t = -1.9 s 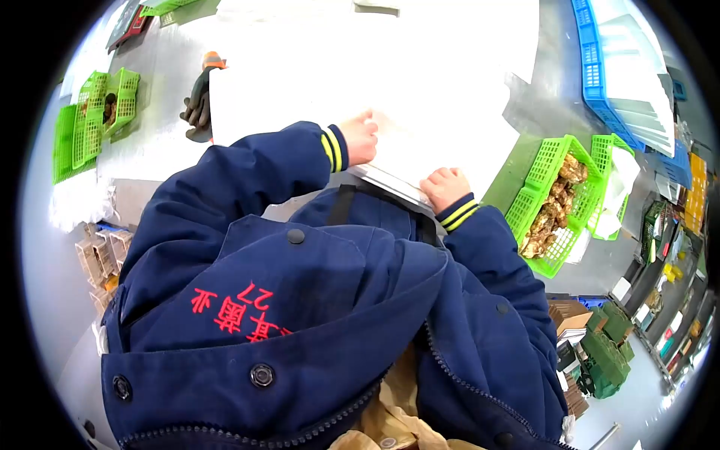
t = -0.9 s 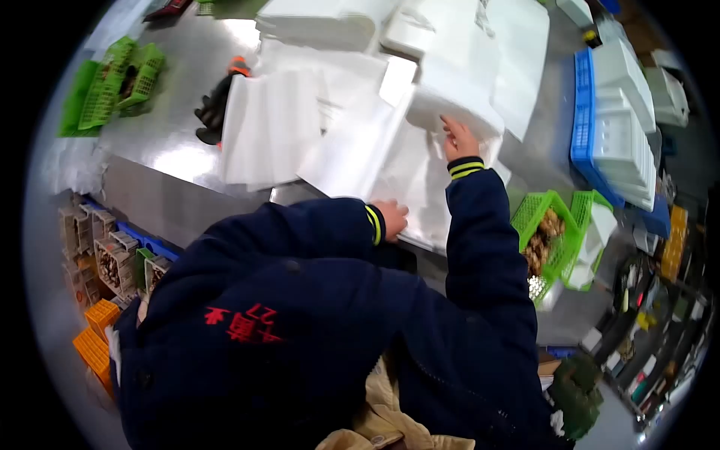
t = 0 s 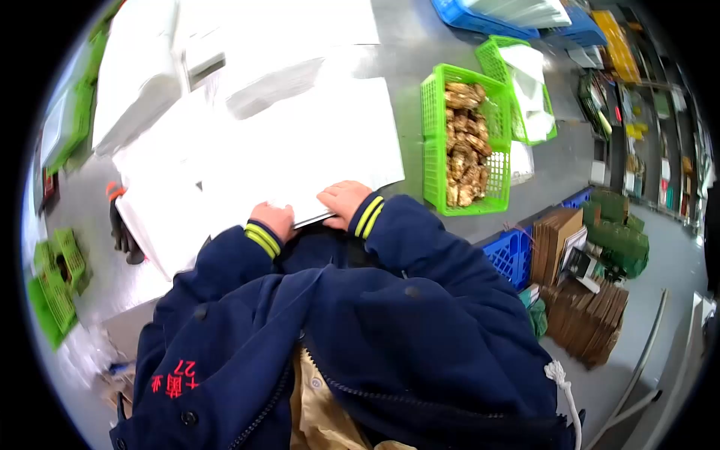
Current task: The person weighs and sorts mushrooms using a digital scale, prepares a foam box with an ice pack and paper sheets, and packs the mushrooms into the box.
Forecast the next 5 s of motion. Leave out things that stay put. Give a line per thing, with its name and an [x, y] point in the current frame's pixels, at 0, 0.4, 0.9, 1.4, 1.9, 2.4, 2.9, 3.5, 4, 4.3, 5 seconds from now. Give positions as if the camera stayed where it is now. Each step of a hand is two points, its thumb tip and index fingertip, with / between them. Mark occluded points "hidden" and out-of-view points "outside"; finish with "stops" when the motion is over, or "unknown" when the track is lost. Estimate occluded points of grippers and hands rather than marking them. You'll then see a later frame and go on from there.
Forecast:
small tapered mushroom: hidden hidden [452, 152] [319, 191] [327, 184] [321, 188] stops
short mottled mushroom: hidden hidden hidden hidden hidden hidden hidden [382, 135] [293, 186] stops
left hand: [296, 231]/[286, 216] [305, 227]/[303, 209] [305, 225]/[302, 210] [304, 227]/[288, 220] [316, 189]/[318, 178] [285, 192]/[284, 188] [278, 202]/[275, 198] [256, 172]/[257, 159] [280, 189]/[281, 178] [286, 198]/[284, 193] [272, 184]/[272, 182]
right hand: [339, 215]/[336, 193] [430, 163]/[439, 153] [456, 160]/[462, 153] [328, 185]/[326, 180] [370, 158]/[369, 151] [329, 173]/[333, 172] [367, 151]/[362, 146] [401, 155]/[400, 130] [320, 154]/[307, 153] [322, 155]/[321, 149] [330, 171]/[334, 171]

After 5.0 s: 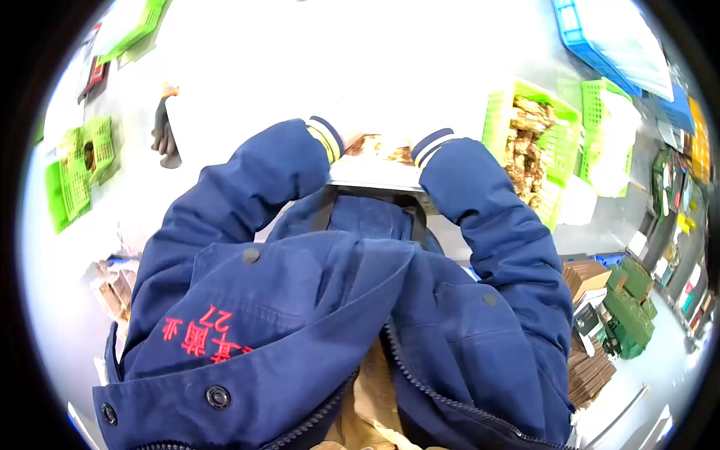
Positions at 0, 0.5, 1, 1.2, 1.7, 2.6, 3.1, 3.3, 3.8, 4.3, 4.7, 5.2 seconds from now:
white paper liner sheet: [380, 112] [392, 100] [392, 104] [394, 107] [391, 101] [392, 104] [391, 102] [390, 106] [390, 98] [393, 100] [375, 95] [378, 96]
long curved thick mushroom: hidden hidden [542, 151] [528, 139] [391, 120] [394, 127] stops
slender brown mushroom: hidden [552, 174] [552, 174] [552, 174] [552, 174] [552, 174] [552, 174] [552, 174] [552, 174] [550, 156] [367, 100] [372, 109]
left hand: [349, 133]/[348, 131] [359, 153]/[364, 137] [355, 144]/[372, 120] [357, 142]/[366, 120] [356, 138]/[354, 137] [358, 131]/[360, 125] [366, 117]/[364, 106] [360, 127]/[361, 121] [359, 132]/[358, 122] [367, 111]/[371, 93] [336, 77]/[338, 59] [355, 115]/[356, 110]
right hand: [409, 140]/[413, 142] [495, 152]/[496, 142] [537, 161]/[552, 146] [524, 140]/[548, 115] [405, 127]/[406, 106] [419, 115]/[417, 105] [416, 98]/[417, 94] [410, 120]/[413, 113] [407, 129]/[408, 118] [549, 159]/[553, 151] [394, 105]/[390, 89] [397, 116]/[393, 108]

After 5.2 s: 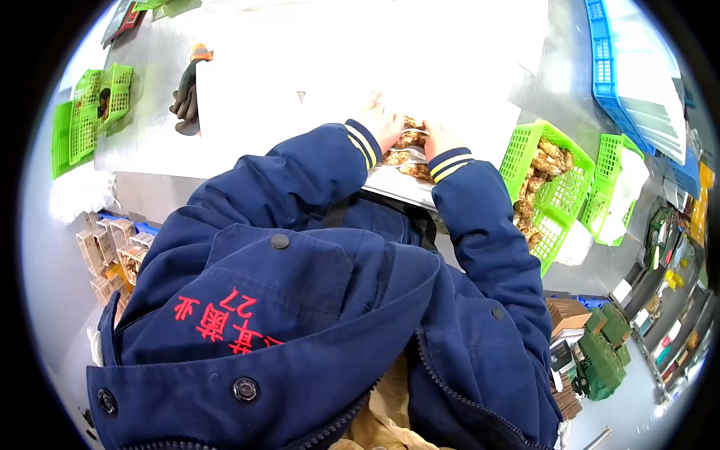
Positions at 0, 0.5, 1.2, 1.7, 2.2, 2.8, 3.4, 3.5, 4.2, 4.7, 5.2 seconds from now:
white paper liner sheet: [416, 110] [423, 111] [429, 115] [431, 114] [447, 111] [425, 107] stops
plump tapered mushroom: hidden hidden hidden [535, 233] [472, 115] [443, 118] [440, 113] [449, 106] [469, 124] [438, 119] [435, 120]
left hand: [390, 124]/[392, 119] [400, 100]/[397, 99] [390, 114]/[409, 97] [398, 119]/[414, 106] [464, 137]/[467, 112] [402, 125]/[407, 107] [396, 124]/[397, 119] [395, 124]/[397, 120] [394, 122]/[396, 118] [396, 120]/[396, 115] [409, 89]/[410, 86]
right hand: [429, 134]/[427, 125] [443, 115]/[444, 111] [532, 200]/[538, 190] [513, 225]/[532, 221] [486, 173]/[495, 146] [462, 123]/[460, 108] [449, 123]/[448, 106] [450, 117]/[451, 94] [482, 126]/[463, 106] [448, 124]/[446, 114] [457, 98]/[454, 93]

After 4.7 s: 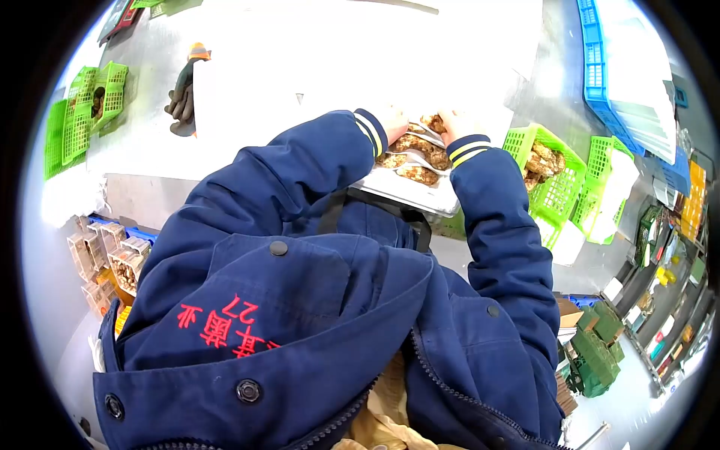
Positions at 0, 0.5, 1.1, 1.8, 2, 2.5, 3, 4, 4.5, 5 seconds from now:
white paper liner sheet: [422, 110] [425, 108] [423, 114] [442, 127] [434, 123] [411, 110] [423, 111] [425, 117] [433, 128] [431, 119]
round-capped brown mushroom: hidden hidden hidden [520, 232] [530, 201] [404, 104] [413, 108] stops
stubby mottled mushroom: hidden hidden hidden [529, 251] [529, 251] [529, 251] [529, 251] [529, 251] [511, 240] [481, 119]
left hand: [395, 123]/[395, 118] [407, 92]/[408, 90] [383, 115]/[380, 115] [401, 113]/[429, 100] [391, 99]/[412, 87] [388, 95]/[401, 85] [402, 106]/[407, 104] [395, 103]/[405, 98] [407, 103]/[428, 94] [402, 110]/[414, 97]
right hand: [445, 127]/[443, 118] [454, 102]/[450, 97] [440, 139]/[442, 134] [526, 230]/[532, 226] [537, 218]/[545, 206] [419, 102]/[418, 94] [443, 106]/[440, 101] [443, 134]/[447, 126] [515, 250]/[521, 233] [476, 133]/[486, 114]

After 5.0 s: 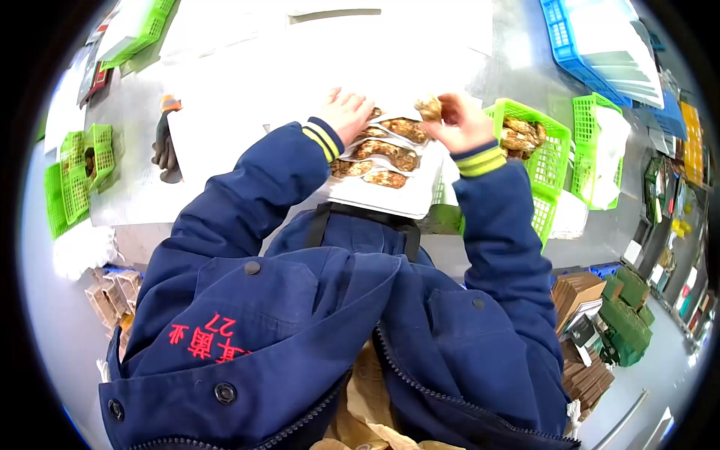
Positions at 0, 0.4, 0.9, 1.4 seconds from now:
stubby mottled mushroom: [429, 109] [400, 104] [415, 107] [428, 114]
left hand: [360, 119]/[368, 103] [357, 120]/[366, 112] [384, 115]/[397, 92] [394, 110]/[405, 95]
right hand: [433, 124]/[441, 102] [419, 108]/[415, 92] [505, 106]/[503, 99] [531, 229]/[534, 221]

